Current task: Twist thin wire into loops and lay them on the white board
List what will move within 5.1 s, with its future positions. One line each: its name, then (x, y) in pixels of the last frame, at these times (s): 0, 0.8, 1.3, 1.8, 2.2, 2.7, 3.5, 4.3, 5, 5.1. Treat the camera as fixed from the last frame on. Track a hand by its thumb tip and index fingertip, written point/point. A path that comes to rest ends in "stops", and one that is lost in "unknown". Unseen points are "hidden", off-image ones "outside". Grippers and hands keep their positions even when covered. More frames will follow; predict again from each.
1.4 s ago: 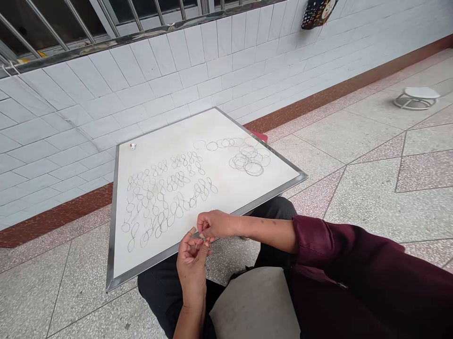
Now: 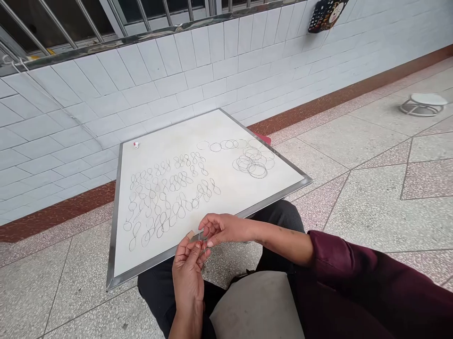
thin wire loop twisted into a figure eight: (203, 241) (202, 242) (208, 244) (210, 247) (207, 245) (208, 245) (211, 246) (206, 244) (203, 230) (202, 230)
left hand: (199, 242)/(192, 235) (199, 243)/(193, 235) (204, 244)/(198, 234) (208, 244)/(199, 233) (203, 241)/(194, 234) (205, 242)/(195, 234) (207, 241)/(198, 232) (202, 240)/(190, 233) (201, 226)/(193, 227) (200, 224)/(192, 226)
right hand: (206, 248)/(199, 232) (204, 242)/(207, 236) (208, 246)/(208, 240) (212, 251)/(212, 235) (209, 246)/(211, 244) (208, 250)/(210, 240) (211, 249)/(212, 241) (207, 242)/(210, 250) (205, 228)/(207, 235) (204, 231)/(204, 231)

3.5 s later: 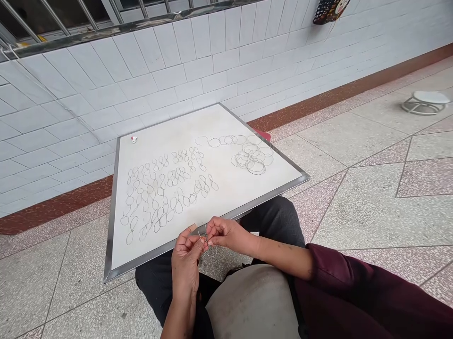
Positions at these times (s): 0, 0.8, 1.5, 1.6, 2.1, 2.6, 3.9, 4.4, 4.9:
thin wire loop twisted into a figure eight: (207, 241) (202, 239) (199, 225) (199, 226) (201, 225) (201, 227) (212, 235) (213, 231) (214, 227)
left hand: (203, 236)/(194, 227) (198, 235)/(186, 228) (197, 221)/(189, 222) (196, 220)/(188, 221) (200, 223)/(190, 221) (197, 225)/(189, 223) (212, 233)/(204, 222) (209, 233)/(203, 221) (208, 232)/(201, 218)
right hand: (206, 244)/(208, 235) (203, 236)/(206, 244) (201, 223)/(203, 230) (200, 226)/(201, 227) (203, 228)/(204, 228) (205, 232)/(205, 232) (210, 236)/(210, 234) (212, 227)/(214, 227) (214, 219)/(217, 220)

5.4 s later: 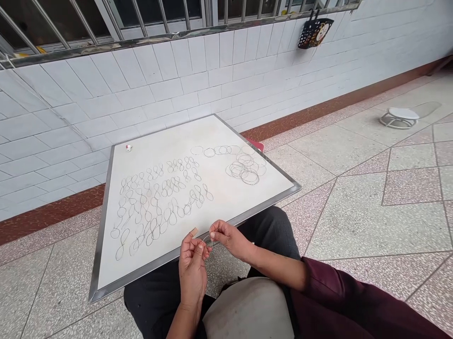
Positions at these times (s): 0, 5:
thin wire loop twisted into a figure eight: (210, 241) (221, 186)
right hand: (209, 233)/(212, 234) (221, 187)/(219, 186)

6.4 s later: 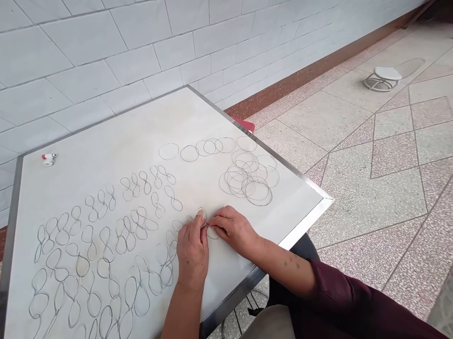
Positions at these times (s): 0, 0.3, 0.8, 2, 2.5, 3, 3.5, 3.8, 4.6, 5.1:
left hand: (204, 227)/(203, 212) (204, 227)/(205, 212) (203, 228)/(205, 212) (202, 229)/(205, 213) (202, 229)/(203, 213) (201, 230)/(203, 213) (195, 229)/(192, 212) (200, 230)/(193, 212) (203, 230)/(190, 210) (199, 226)/(181, 210)

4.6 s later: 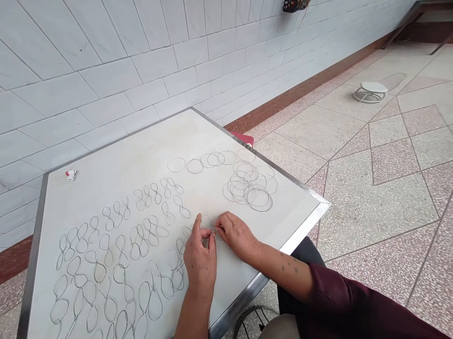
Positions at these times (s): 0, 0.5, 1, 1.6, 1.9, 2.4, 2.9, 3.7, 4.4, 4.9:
thin wire loop twisted into a figure eight: (212, 232) (211, 233) (210, 232) (210, 233) (207, 235) (209, 238) (209, 236) (207, 233) (203, 239) (201, 239)
left hand: (211, 234)/(199, 215) (208, 230)/(191, 216) (209, 230)/(192, 216) (208, 231)/(194, 217) (205, 230)/(191, 219) (207, 233)/(197, 221) (207, 233)/(193, 219) (208, 230)/(192, 217) (199, 228)/(187, 218) (193, 230)/(184, 221)
right hand: (220, 227)/(219, 231) (219, 228)/(216, 231) (217, 228)/(213, 233) (215, 230)/(218, 229) (210, 238)/(211, 232) (214, 236)/(212, 238) (212, 236)/(212, 239) (215, 232)/(213, 235) stops

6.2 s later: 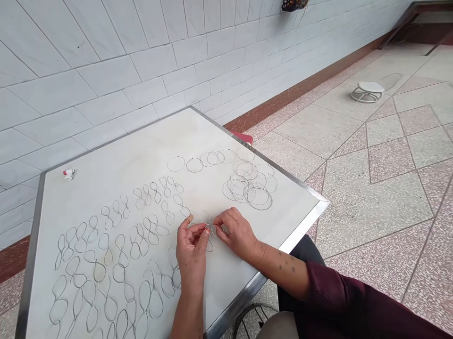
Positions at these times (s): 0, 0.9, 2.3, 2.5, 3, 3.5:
right hand: (220, 225)/(216, 227) (217, 230)/(214, 233) (212, 228)/(217, 233) (213, 227)/(217, 232) (212, 231)/(215, 231) (215, 230)/(216, 233)

